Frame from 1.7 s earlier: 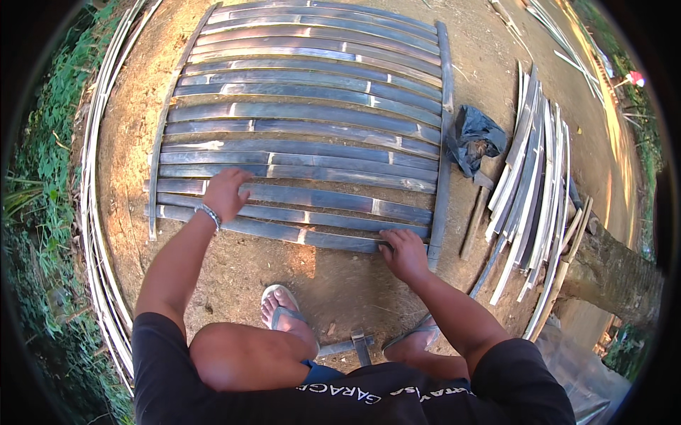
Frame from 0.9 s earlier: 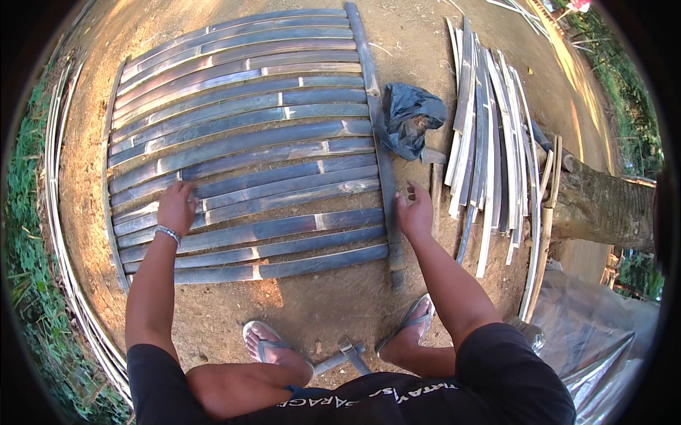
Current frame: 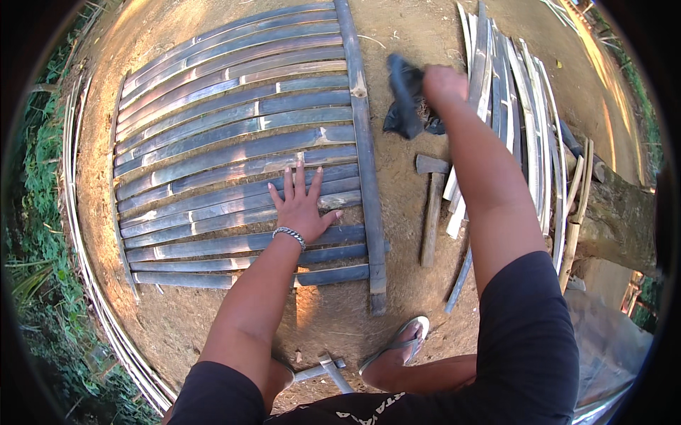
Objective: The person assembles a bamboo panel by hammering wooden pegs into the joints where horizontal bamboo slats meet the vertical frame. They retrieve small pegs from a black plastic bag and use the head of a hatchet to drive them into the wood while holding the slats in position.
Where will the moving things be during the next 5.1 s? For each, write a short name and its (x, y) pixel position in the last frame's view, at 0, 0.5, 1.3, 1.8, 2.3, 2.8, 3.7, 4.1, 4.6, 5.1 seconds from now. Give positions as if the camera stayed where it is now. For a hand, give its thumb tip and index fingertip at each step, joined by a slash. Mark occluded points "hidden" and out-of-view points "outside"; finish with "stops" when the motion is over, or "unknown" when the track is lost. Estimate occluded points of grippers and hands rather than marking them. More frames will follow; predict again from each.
black plastic bag of pegs: (413, 101) (426, 95) stops
right hand: (429, 78)/(427, 78) (393, 195)/(392, 165) (351, 199)/(353, 183) (346, 184)/(347, 165) (346, 187)/(348, 168) (348, 177)/(359, 157) (359, 184)/(375, 174) (357, 187)/(374, 175) (356, 190)/(374, 176) (354, 194)/(371, 180)

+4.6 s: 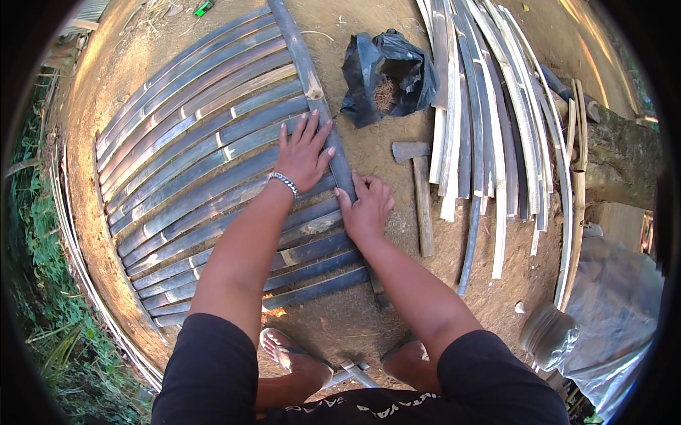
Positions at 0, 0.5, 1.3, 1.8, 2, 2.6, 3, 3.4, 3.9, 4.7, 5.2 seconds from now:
dark bamboo slat: (234, 221) hidden hidden hidden hidden hidden hidden hidden hidden (248, 196) (247, 197)
small thin peg: hidden hidden hidden hidden hidden (388, 89) (393, 87) (358, 198) (352, 195) hidden hidden
left hand: (330, 151)/(327, 122) (324, 155)/(328, 129) (323, 158)/(326, 130) (321, 158)/(325, 130) (323, 157)/(326, 129) (324, 153)/(327, 126) (326, 152)/(329, 124) (328, 151)/(332, 124) (324, 169)/(331, 139) (302, 197)/(302, 178) (302, 196)/(302, 177)
right hand: (339, 194)/(354, 175) (337, 199)/(351, 180) (387, 112)/(394, 110) (382, 102)/(384, 100) (388, 98)/(389, 102) (387, 81)/(386, 84) (411, 75)/(408, 79) (359, 194)/(366, 187) (349, 195)/(356, 188) (342, 194)/(345, 191) (340, 195)/(343, 191)

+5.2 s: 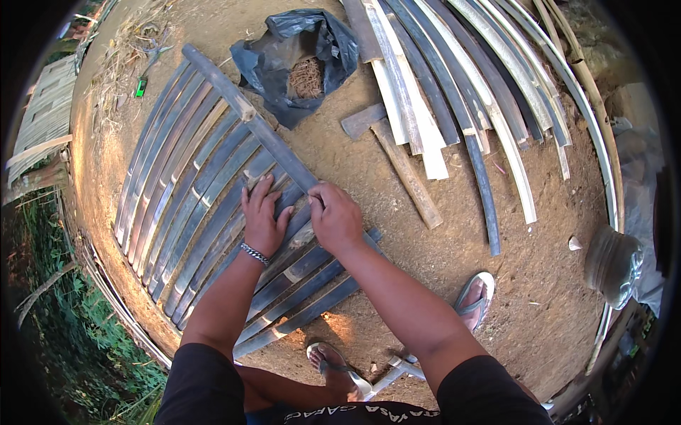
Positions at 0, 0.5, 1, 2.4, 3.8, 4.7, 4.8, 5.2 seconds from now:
dark bamboo slat: (234, 234) (234, 235) (235, 235) (238, 253) stops
small thin peg: hidden hidden hidden (324, 187) (316, 179) stops
left hand: (289, 210)/(278, 194) (290, 210)/(280, 194) (291, 207)/(281, 192) (322, 195)/(292, 151) (314, 179)/(315, 181) stops
right hand: (314, 197)/(315, 193) (313, 198)/(314, 194) (315, 197)/(315, 193) (322, 187)/(326, 186) (319, 182)/(320, 178) (420, 201)/(435, 178) (403, 209)/(415, 185) (360, 235)/(362, 216)

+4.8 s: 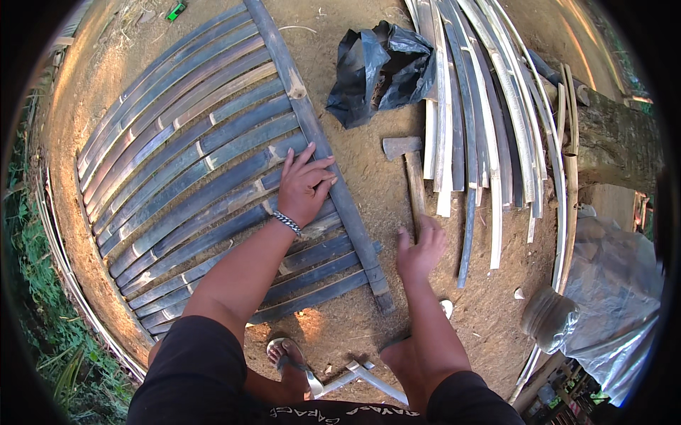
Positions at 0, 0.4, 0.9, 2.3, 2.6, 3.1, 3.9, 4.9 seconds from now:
hatchet with wooden handle: (416, 191) (416, 191) (416, 191) (410, 186) (366, 211) (362, 212) (369, 219) (373, 202)
left hand: (331, 180)/(331, 180) (330, 179)/(330, 178) (336, 174)/(335, 174) (333, 175)/(332, 177) (331, 177)/(329, 179) (331, 177)/(330, 179) (344, 192)/(325, 141) (332, 203)/(327, 145)
right hand: (398, 230)/(415, 213) (356, 243)/(364, 226) (362, 240)/(371, 216) (400, 219)/(415, 208) (372, 241)/(378, 219) (372, 238)/(378, 215) (376, 249)/(383, 226) (380, 231)/(384, 204)

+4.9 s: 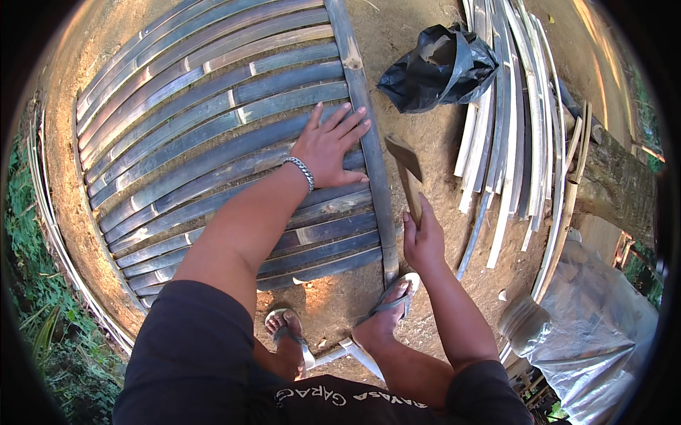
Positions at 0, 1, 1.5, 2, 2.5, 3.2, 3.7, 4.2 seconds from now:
black plastic bag of pegs: (438, 69) (438, 69) (438, 69) (438, 69) (434, 58) (408, 56) stops
hatchet with wooden handle: (411, 188) (397, 184) (411, 196) (419, 178) (421, 173) stops
right hand: (406, 216)/(415, 191) (403, 216)/(407, 194) (405, 216)/(412, 195) (404, 201)/(420, 192) stops

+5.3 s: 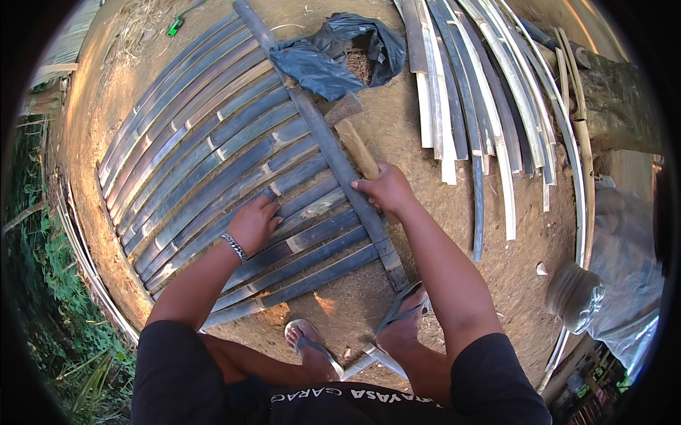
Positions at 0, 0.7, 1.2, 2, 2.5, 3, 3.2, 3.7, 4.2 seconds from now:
left hand: (278, 222)/(276, 209) (276, 220)/(277, 207) (270, 226)/(263, 217) (271, 223)/(263, 217) (262, 237)/(257, 221) stops

